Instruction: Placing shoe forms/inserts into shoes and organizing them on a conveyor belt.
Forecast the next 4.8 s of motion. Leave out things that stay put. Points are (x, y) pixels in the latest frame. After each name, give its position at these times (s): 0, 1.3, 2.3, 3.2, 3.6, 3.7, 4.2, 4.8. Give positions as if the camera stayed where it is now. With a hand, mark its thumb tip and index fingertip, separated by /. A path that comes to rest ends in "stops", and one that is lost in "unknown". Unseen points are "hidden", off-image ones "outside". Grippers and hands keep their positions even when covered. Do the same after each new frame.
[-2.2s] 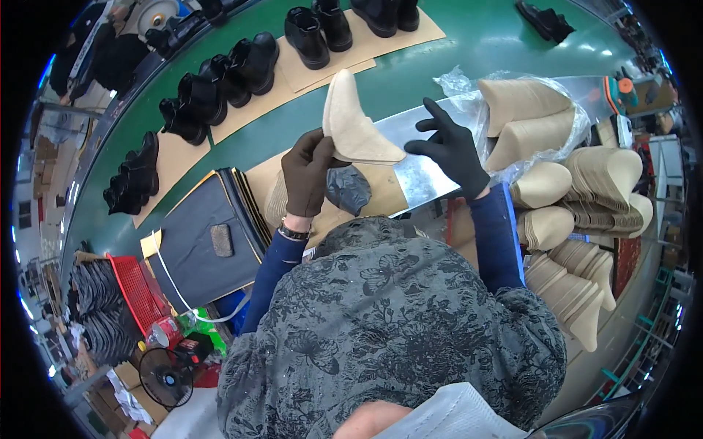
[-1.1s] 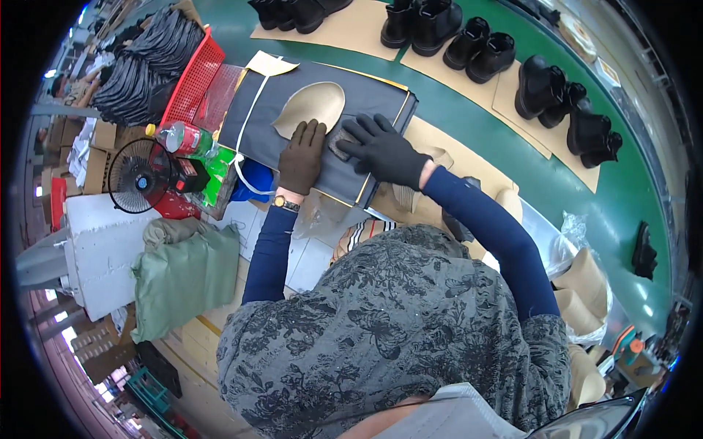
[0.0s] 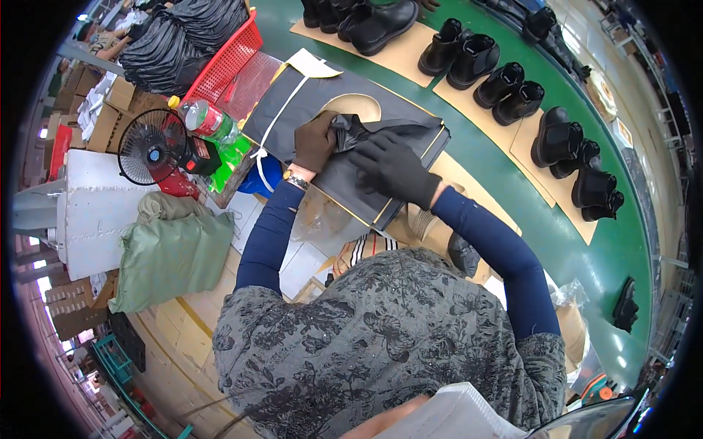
beige cardboard shoe insert: hidden hidden hidden hidden (442, 208) (436, 204) (444, 194) (348, 123)
dark grey wrapping paper sheet: (354, 132) (483, 221) (515, 178) (533, 261) (533, 290) stops
left hand: (332, 126)/(338, 113) (513, 192)/(527, 143) (528, 181)/(537, 149) (547, 213)/(544, 197) (440, 198)/(430, 183) (425, 203)/(420, 193) (426, 187)/(425, 183) (335, 165)/(351, 147)
right hand: (365, 181)/(353, 160) (505, 200)/(515, 179) (536, 212)/(531, 199) (538, 309)/(550, 296) (534, 311)/(550, 291) (538, 291)/(555, 271) (443, 237)/(448, 212) (379, 196)/(367, 179)

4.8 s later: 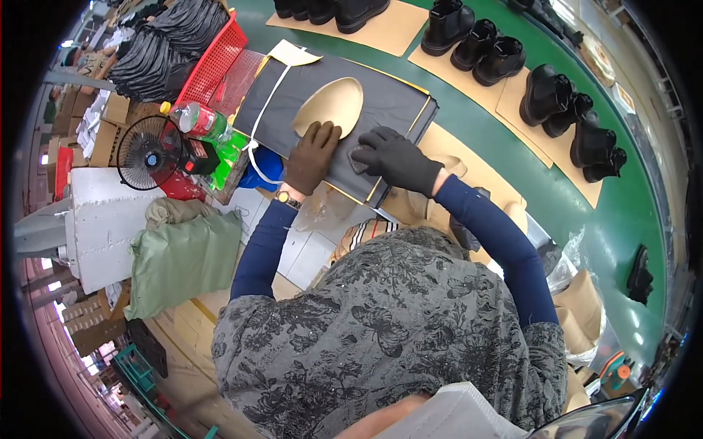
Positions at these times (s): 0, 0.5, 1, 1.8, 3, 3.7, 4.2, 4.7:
beige cardboard shoe insert: (332, 105) (335, 112) (331, 84) hidden hidden hidden hidden hidden
dark grey wrapping paper sheet: (335, 123) (336, 125) (338, 104) (438, 77) (457, 115) (524, 191) (515, 207) (479, 222)
left hand: (325, 148)/(338, 129) (339, 151)/(341, 136) (320, 97)/(321, 90) (438, 98)/(439, 86) (415, 50)/(420, 34) (541, 181)/(551, 156) (533, 195)/(528, 178) (465, 253)/(496, 217)
right hand: (371, 175)/(356, 158) (377, 170)/(356, 157) (347, 129)/(335, 118) (448, 114)/(466, 81) (421, 229)/(425, 183) (545, 202)/(530, 184) (507, 255)/(507, 237) (481, 261)/(482, 229)

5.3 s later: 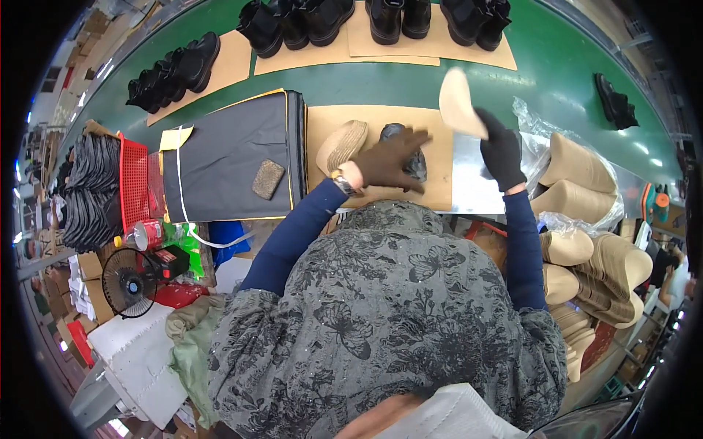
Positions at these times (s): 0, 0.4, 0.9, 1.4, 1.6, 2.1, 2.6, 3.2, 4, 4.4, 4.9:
beige cardboard shoe insert: (459, 104) (172, 108) (226, 161) (218, 153) (204, 148) (197, 146) hidden hidden hidden hidden hidden
dark grey wrapping paper sheet: (228, 159) (228, 159) (228, 159) (254, 158) (248, 139) (232, 141) (291, 100) (353, 84) (385, 80) (412, 83) (535, 145)
small grey-brown sponge block: (267, 179) (267, 179) (282, 194) (263, 189) (261, 183) (264, 176) stops
left hand: (421, 177)/(424, 137) (214, 127)/(202, 113) (264, 190)/(241, 171) (233, 183)/(229, 171) (215, 162)/(215, 162) (220, 159)/(213, 141) (267, 103)/(261, 85) (370, 84)/(311, 2) (390, 87)/(375, 41) (416, 56)/(410, 47) (454, 100)/(448, 82)
right hand: (484, 137)/(474, 109) (295, 157)/(264, 125) (293, 193)/(279, 192) (281, 187)/(258, 188) (266, 182)/(245, 175) (232, 160)/(224, 149) (289, 80)/(296, 60) (356, 120)/(334, 76) (398, 111)/(384, 94) (465, 107)/(459, 78) (537, 178)/(531, 153)

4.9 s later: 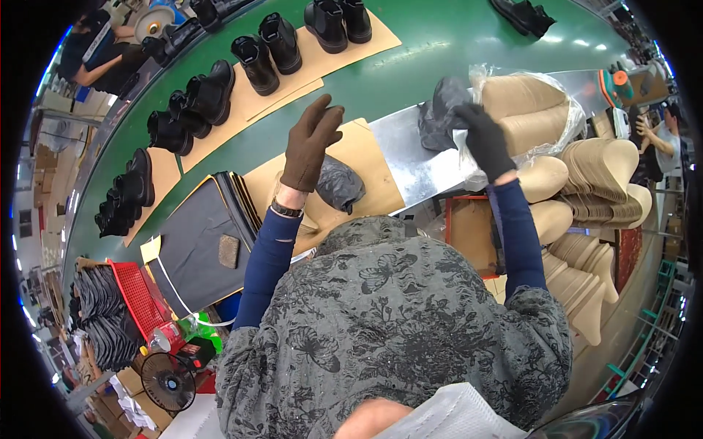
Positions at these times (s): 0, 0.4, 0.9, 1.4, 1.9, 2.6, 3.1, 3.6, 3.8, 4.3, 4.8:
beige cardboard shoe insert: hidden hidden hidden (285, 206) (252, 207) (202, 244) (196, 238) (178, 224) (175, 235) hidden hidden
dark grey wrapping paper sheet: (433, 127) (427, 135) (434, 139) stops
dark grey wrapping paper sheet: (450, 104) (431, 119) (432, 129) stops
dark grey wrapping paper sheet: (200, 244) (200, 244) (200, 244) (200, 244) (200, 244) (200, 244) (209, 253) (188, 243) (186, 240) (217, 180) (258, 203)
small grey-brown sponge block: (228, 251) (228, 251) (228, 251) (228, 251) (228, 251) (247, 257) (235, 271) (236, 260) (236, 260) hidden hidden
left hand: (336, 114)/(331, 99) (332, 129)/(327, 116) (296, 149)/(286, 135) (280, 215)/(278, 213) (239, 226)/(238, 222) (222, 271)/(208, 256) (210, 264)/(200, 256) (186, 249)/(169, 239) (193, 249)/(185, 236) (205, 193)/(207, 180) (236, 162)/(169, 130)
right hand: (472, 133)/(453, 113) (450, 140)/(435, 125) (454, 152)/(432, 135) (329, 192)/(301, 179) (303, 213)/(282, 206) (258, 246)/(242, 256) (251, 254)/(230, 267) (204, 240)/(196, 241) (212, 252)/(192, 246) (212, 178)/(211, 156) (252, 197)/(229, 167)

